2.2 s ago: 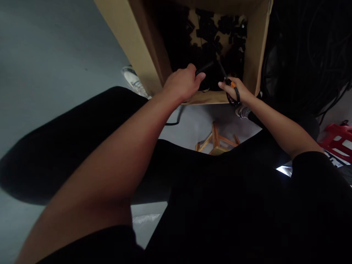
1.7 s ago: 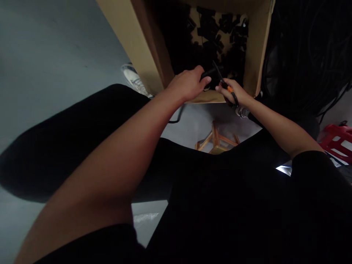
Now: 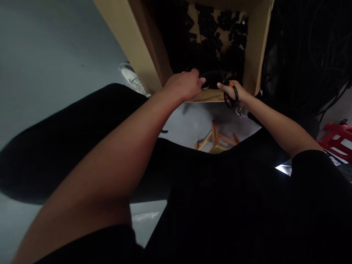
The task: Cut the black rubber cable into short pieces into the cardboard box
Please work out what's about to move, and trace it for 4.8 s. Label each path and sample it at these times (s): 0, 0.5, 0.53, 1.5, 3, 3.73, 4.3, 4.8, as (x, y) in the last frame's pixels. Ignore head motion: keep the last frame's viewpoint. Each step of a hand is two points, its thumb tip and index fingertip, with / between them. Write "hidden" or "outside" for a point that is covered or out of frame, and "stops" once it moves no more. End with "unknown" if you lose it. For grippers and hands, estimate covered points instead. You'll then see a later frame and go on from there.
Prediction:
left hand: (207, 78)/(197, 79) (203, 81)/(198, 81) (204, 82)/(199, 81) (209, 87)/(203, 86) (209, 86)/(203, 81) (202, 76)/(197, 76) (209, 81)/(202, 80) (208, 84)/(205, 82)
right hand: (206, 79)/(219, 87) (208, 90)/(215, 87) (208, 90)/(215, 87) (213, 96)/(213, 90) (205, 92)/(215, 89) (206, 87)/(218, 87) (202, 87)/(216, 91) (207, 95)/(216, 91)

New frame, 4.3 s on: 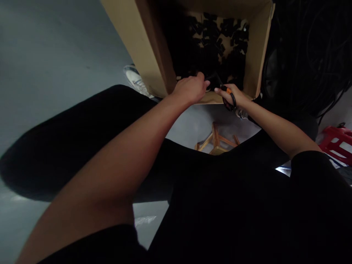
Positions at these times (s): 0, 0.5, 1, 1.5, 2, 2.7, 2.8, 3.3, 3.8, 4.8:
black rubber cable length: (210, 78) (212, 81) (209, 76) (208, 77) (209, 75) (211, 81) (211, 81) (205, 73) (202, 68) (203, 72)
left hand: (212, 84)/(204, 83) (211, 86)/(208, 84) (213, 80)/(204, 79) (210, 82)/(207, 82) (209, 82)/(203, 82) (212, 85)/(206, 83) (212, 85)/(207, 82) (210, 80)/(203, 77) (204, 77)/(198, 72) (199, 73)/(197, 76)
right hand: (206, 89)/(218, 93) (210, 97)/(218, 93) (207, 89)/(220, 92) (206, 91)/(219, 92) (209, 93)/(216, 93) (203, 90)/(218, 93) (202, 91)/(217, 93) (209, 95)/(220, 89) (206, 93)/(217, 89) (209, 87)/(221, 91)

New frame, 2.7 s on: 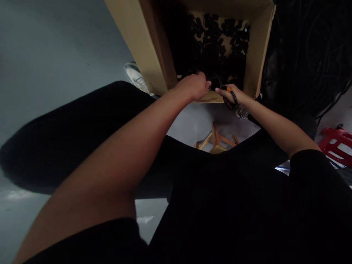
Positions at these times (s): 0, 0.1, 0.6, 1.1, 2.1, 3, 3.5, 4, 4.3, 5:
black and orange scissors: (225, 89) (226, 88) (226, 89) (223, 87) (226, 87) (227, 88) (224, 86) (229, 82) (227, 84) (225, 87)
black rubber cable length: (211, 81) (211, 80) (206, 72) (203, 68) (204, 71) (209, 78) (207, 72) (209, 72) (206, 70) (210, 75)
left hand: (213, 84)/(207, 83) (213, 85)/(207, 82) (211, 80)/(203, 76) (205, 76)/(199, 71) (200, 72)/(198, 75) (207, 82)/(207, 80) (206, 76)/(203, 77) (210, 76)/(206, 73) (208, 76)/(203, 74) (213, 80)/(210, 78)
right hand: (203, 89)/(219, 92) (202, 90)/(218, 92) (210, 94)/(220, 89) (207, 92)/(218, 89) (210, 86)/(221, 90) (209, 85)/(223, 90) (207, 84)/(218, 89) (211, 77)/(223, 85) (210, 80)/(220, 88) (208, 82)/(220, 89)

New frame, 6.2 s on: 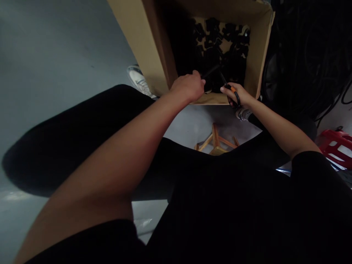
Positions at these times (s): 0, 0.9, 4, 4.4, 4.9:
black and orange scissors: (229, 88) (225, 91) (240, 92) (228, 93) (227, 95)
black rubber cable length: (206, 75) (210, 81) (225, 78) (212, 80) (212, 83)
left hand: (208, 82)/(200, 80) (209, 86)/(203, 82) (221, 85)/(215, 89) (211, 87)/(206, 84) (211, 88)/(205, 86)
right hand: (212, 87)/(222, 91) (209, 91)/(218, 94) (226, 92)/(235, 95) (214, 93)/(224, 96) (218, 97)/(225, 98)

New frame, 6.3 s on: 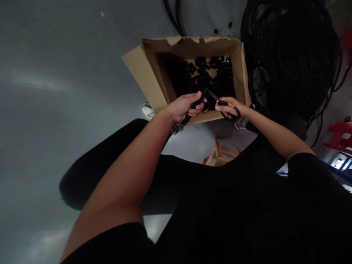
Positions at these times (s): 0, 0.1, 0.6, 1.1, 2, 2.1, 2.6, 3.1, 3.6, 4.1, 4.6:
black rubber cable length: (199, 101) (197, 102) (208, 104) (207, 105) (206, 101) (205, 99) (206, 96) (206, 98) (208, 98) (201, 96) (206, 97)
left hand: (205, 92)/(204, 102) (206, 93)/(203, 100) (208, 102)/(206, 108) (207, 100)/(209, 109) (205, 104)/(202, 101) (205, 103)/(199, 98) (204, 101)/(203, 101) (208, 96)/(205, 103) (213, 94)/(208, 104) (203, 88)/(205, 99) (211, 93)/(206, 102)

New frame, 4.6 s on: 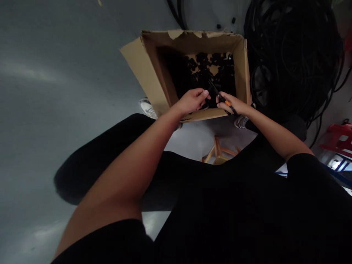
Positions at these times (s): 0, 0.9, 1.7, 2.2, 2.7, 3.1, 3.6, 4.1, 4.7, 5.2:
black rubber cable length: (207, 95) (204, 101) (205, 95) (207, 99) (207, 95) (202, 88) (209, 97) (208, 94) (211, 99) (198, 93)
left hand: (213, 90)/(207, 99) (212, 92)/(209, 103) (207, 97)/(204, 101) (205, 99)/(203, 105) (208, 99)/(207, 101) (202, 90)/(204, 95) (214, 99)/(208, 105) (209, 100)/(205, 99) (210, 100)/(206, 105) (204, 85)/(201, 91)

